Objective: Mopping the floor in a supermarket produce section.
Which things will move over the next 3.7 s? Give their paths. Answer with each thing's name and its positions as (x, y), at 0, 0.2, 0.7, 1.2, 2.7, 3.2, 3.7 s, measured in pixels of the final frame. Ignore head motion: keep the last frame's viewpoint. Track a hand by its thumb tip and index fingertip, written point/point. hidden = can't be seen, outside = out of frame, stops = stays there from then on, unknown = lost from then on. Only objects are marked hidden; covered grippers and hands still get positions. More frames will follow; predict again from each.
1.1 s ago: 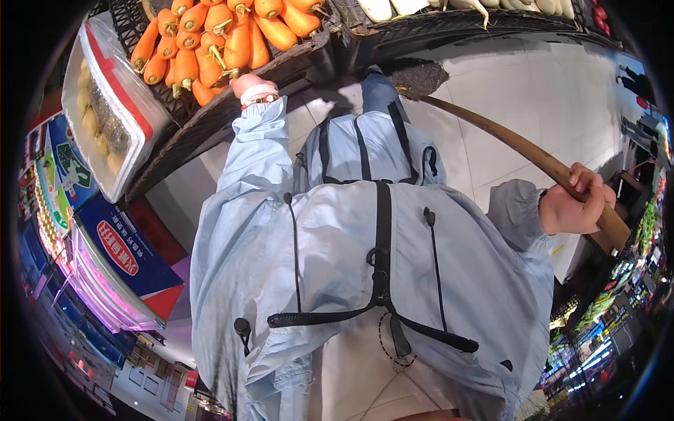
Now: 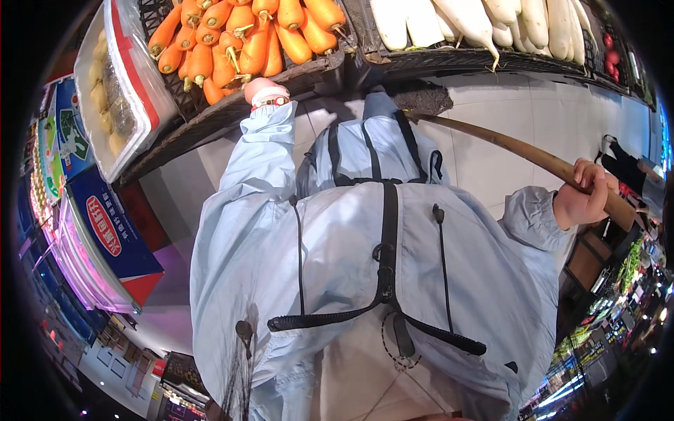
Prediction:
wooden-handled string mop: (510, 142) (513, 136) (517, 137) (511, 146) (509, 142) (512, 180) (503, 226)
left hand: (270, 97)/(264, 101) (274, 89)/(267, 92) (280, 90)/(272, 92) (272, 90)/(261, 88) (273, 72)/(268, 72) (252, 65)/(256, 66) (413, 135)/(403, 145)
right hand: (599, 172)/(595, 184) (601, 171)/(597, 179) (603, 173)/(598, 183) (604, 203)/(598, 211) (596, 216)/(595, 221) (588, 225)/(583, 230) (542, 275)/(536, 281)

